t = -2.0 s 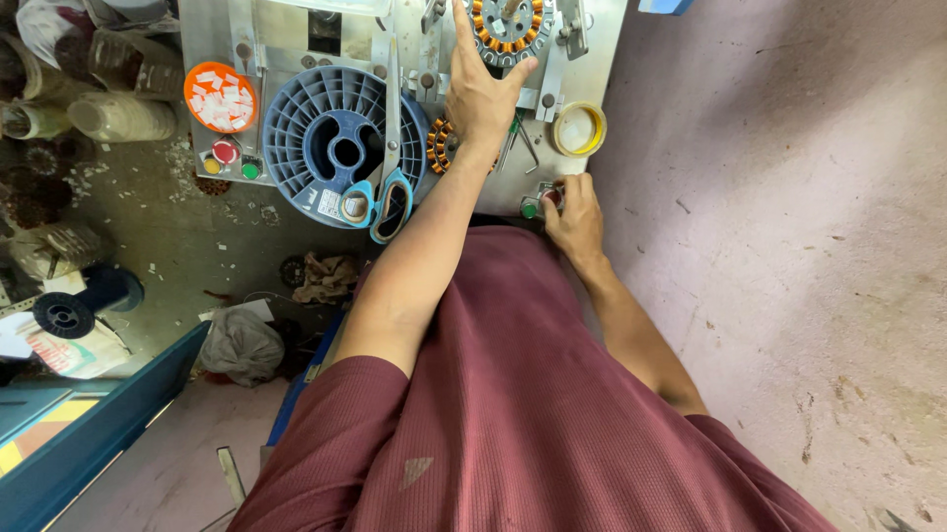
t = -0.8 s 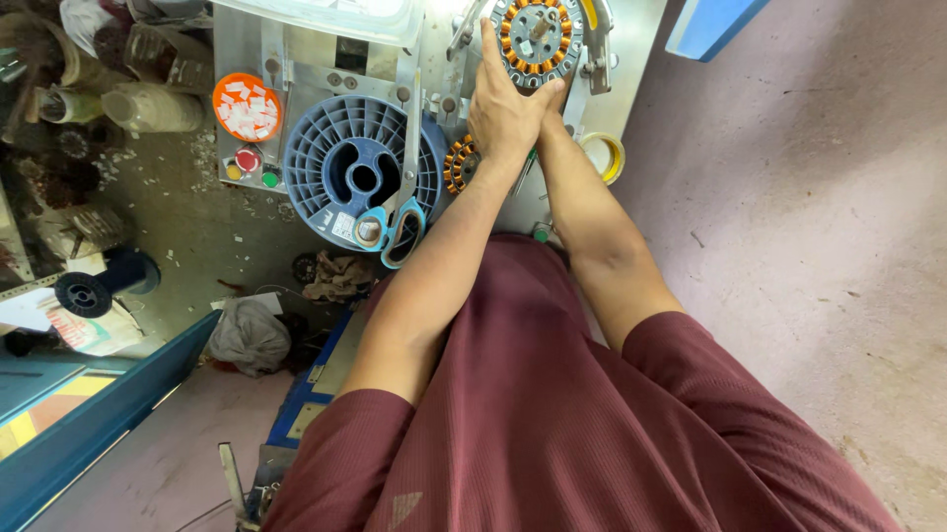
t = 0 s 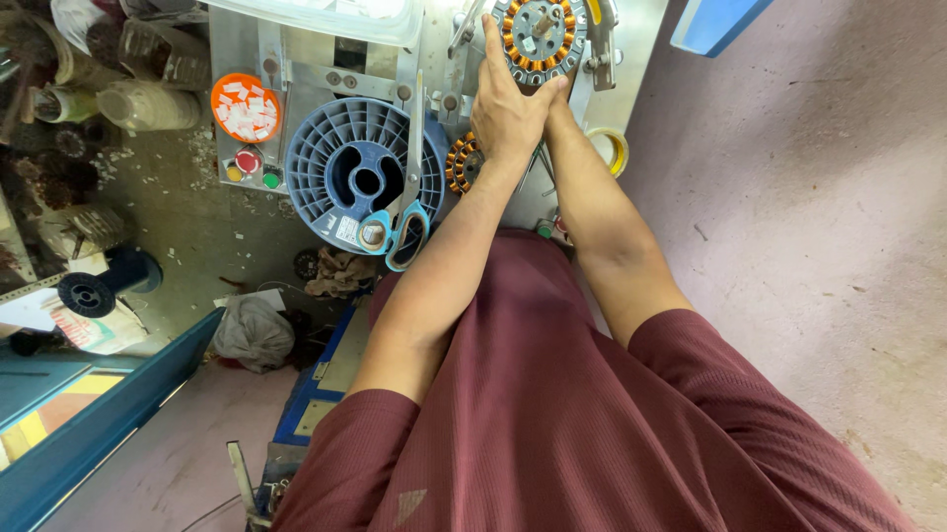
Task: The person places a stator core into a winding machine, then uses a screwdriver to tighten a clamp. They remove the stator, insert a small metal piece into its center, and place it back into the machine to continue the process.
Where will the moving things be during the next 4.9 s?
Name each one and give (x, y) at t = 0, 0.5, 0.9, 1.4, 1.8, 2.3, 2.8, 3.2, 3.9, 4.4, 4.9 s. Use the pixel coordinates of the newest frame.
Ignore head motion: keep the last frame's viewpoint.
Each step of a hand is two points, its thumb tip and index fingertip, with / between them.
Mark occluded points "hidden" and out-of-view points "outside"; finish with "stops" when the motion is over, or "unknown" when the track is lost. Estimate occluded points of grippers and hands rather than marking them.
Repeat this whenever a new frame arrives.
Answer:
right hand: (551, 34)/(527, 21) (562, 40)/(537, 24) (557, 44)/(535, 27) (518, 139)/(538, 108) (556, 230)/(565, 207) (551, 231)/(560, 214) (540, 195)/(552, 177) (541, 54)/(539, 37) (550, 40)/(536, 24) (538, 55)/(530, 43) (545, 221)/(553, 194)

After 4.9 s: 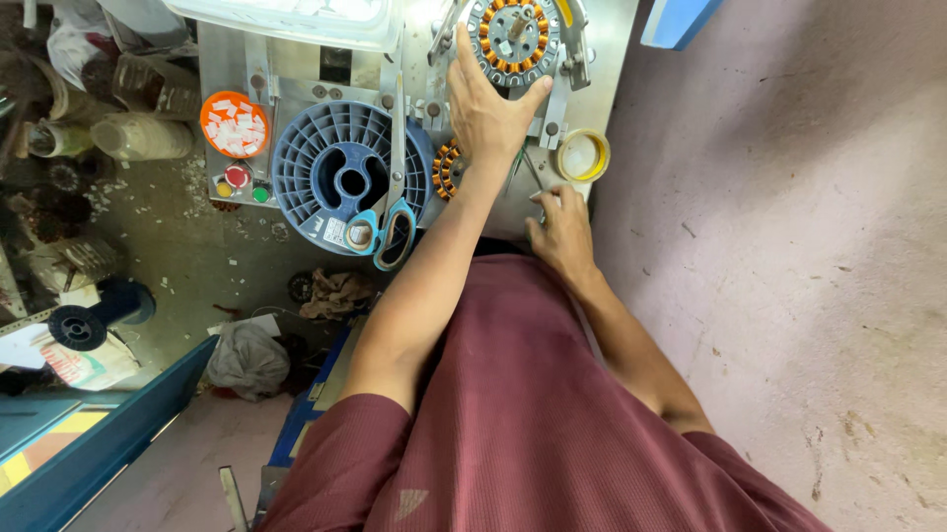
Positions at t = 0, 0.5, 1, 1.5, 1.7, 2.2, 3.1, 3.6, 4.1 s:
left hand: (537, 83)/(455, 26) outside (502, 127)/(509, 121) (511, 205)/(513, 204) (503, 206)/(505, 207) (524, 266)/(529, 262) (495, 224)/(497, 216) (461, 309)/(468, 287) (433, 333)/(450, 303)
right hand: (529, 221)/(535, 195) (546, 234)/(545, 216) (534, 237)/(550, 214) (533, 234)/(556, 209) (542, 222)/(561, 214) (545, 219)/(558, 220) (533, 23)/(526, 27) (523, 111)/(527, 110) outside/(539, 14)

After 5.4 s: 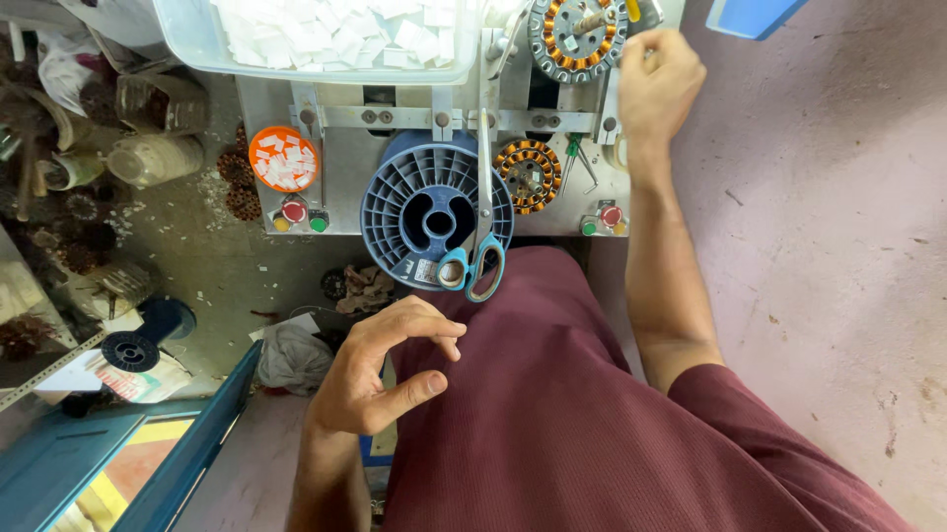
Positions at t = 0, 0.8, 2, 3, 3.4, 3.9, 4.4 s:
left hand: (447, 383)/(459, 331) (536, 420)/(537, 384) (637, 387)/(639, 365) (617, 95)/(619, 95) (605, 72)/(607, 69) (603, 69)/(597, 64) (593, 63)/(592, 65)
right hand: (628, 35)/(626, 46) (652, 20)/(646, 31) (654, 82)/(652, 95) (637, 146)/(638, 146) (623, 142)/(628, 129) (623, 136)/(624, 128) (635, 125)/(617, 130)

